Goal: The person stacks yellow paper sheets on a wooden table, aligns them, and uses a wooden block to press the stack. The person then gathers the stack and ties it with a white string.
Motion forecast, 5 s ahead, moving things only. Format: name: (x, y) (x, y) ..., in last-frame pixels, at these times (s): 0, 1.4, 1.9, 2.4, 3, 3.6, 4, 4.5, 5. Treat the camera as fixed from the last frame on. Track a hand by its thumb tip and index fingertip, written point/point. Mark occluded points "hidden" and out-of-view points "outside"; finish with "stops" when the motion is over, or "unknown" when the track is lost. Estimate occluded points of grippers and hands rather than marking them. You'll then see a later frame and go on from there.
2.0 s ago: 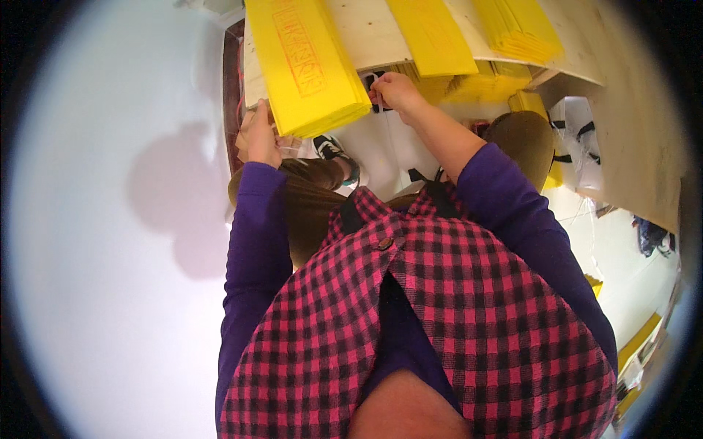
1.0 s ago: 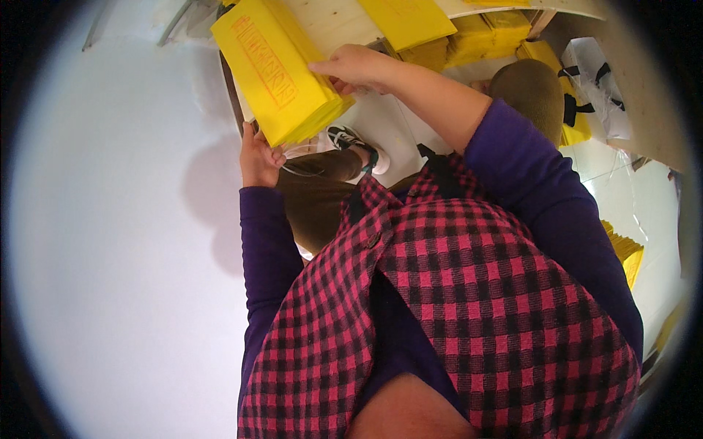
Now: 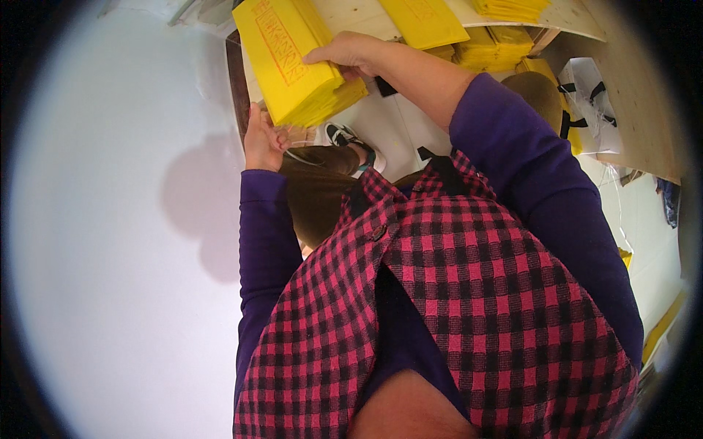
stack of yellow paper sheets with red print: (292, 57) (298, 54) (293, 52) (292, 52) (293, 52) (295, 51) (295, 50) (295, 47) (296, 43)
white string: (299, 157) (314, 160) hidden hidden hidden hidden hidden hidden hidden
left hand: (253, 103)/(279, 107) (288, 118)/(282, 112) (321, 98)/(287, 90) (314, 99)/(295, 91) (313, 102)/(294, 92) (314, 106)/(296, 97) (312, 105)/(295, 95) (314, 104)/(297, 94) (310, 111)/(266, 94)
right hand: (299, 61)/(312, 64) (308, 37)/(317, 48) (296, 28)/(301, 39) (293, 31)/(300, 43) (305, 40)/(308, 51) (342, 42)/(344, 55) (362, 74)/(359, 73) (356, 80)/(355, 78) (357, 77)/(359, 71)

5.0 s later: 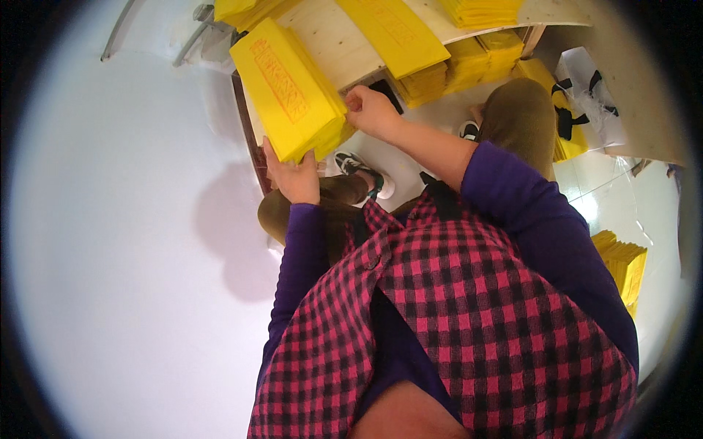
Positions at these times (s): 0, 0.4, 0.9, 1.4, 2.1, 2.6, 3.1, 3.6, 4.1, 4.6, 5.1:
stack of yellow paper sheets with red print: (287, 88) (286, 90) (288, 89) (284, 93) (285, 96) (295, 105) (295, 105) (291, 96) (298, 106) (300, 141) (313, 150)
white string: hidden (322, 190) (321, 188) (321, 192) (315, 198) (350, 183) (313, 210) (310, 200) (315, 219) hidden hidden
left hand: (309, 150)/(267, 139) (301, 160)/(269, 149) (301, 168)/(260, 159) (299, 175)/(268, 165) (295, 188)/(283, 174) (334, 191)/(339, 186) (297, 162)/(300, 159) (271, 134)/(286, 132) (274, 152)/(287, 141) (285, 195)/(294, 180) (303, 195)/(313, 196)
right hand: (348, 113)/(350, 107) (341, 123)/(341, 120) (321, 125)/(334, 132) (327, 123)/(340, 129) (355, 98)/(352, 99) (359, 198)/(343, 184) (366, 126)/(373, 134) (329, 78)/(327, 111) (325, 98)/(329, 127) (338, 145)/(339, 180) (378, 147)/(387, 159)

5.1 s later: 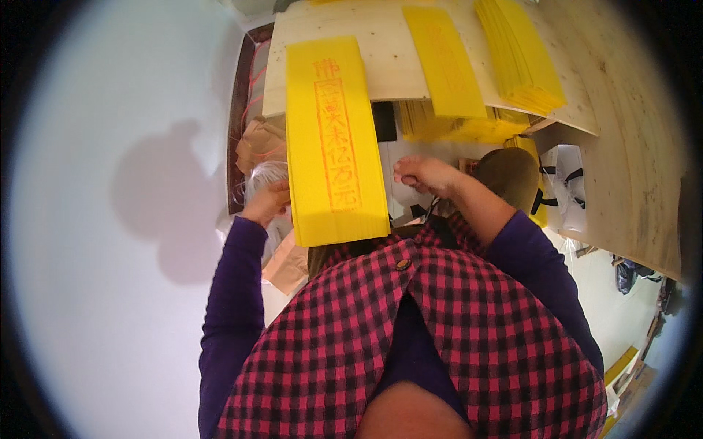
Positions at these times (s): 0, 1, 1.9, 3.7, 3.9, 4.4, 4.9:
white string: hidden (381, 116) (258, 130) (273, 135) (275, 133) (274, 131) (288, 128)
left hand: (295, 182)/(302, 187) (242, 142)/(250, 148) (261, 140)/(263, 131) (285, 141)/(288, 135) (280, 136)/(286, 133) (280, 136)/(282, 133) (286, 135)/(283, 128)
right hand: (393, 165)/(396, 179) (394, 104)/(385, 109) (367, 88)/(366, 92) (288, 134)/(290, 130) (286, 134)/(286, 132) (290, 138)/(287, 138) (294, 121)/(287, 121)

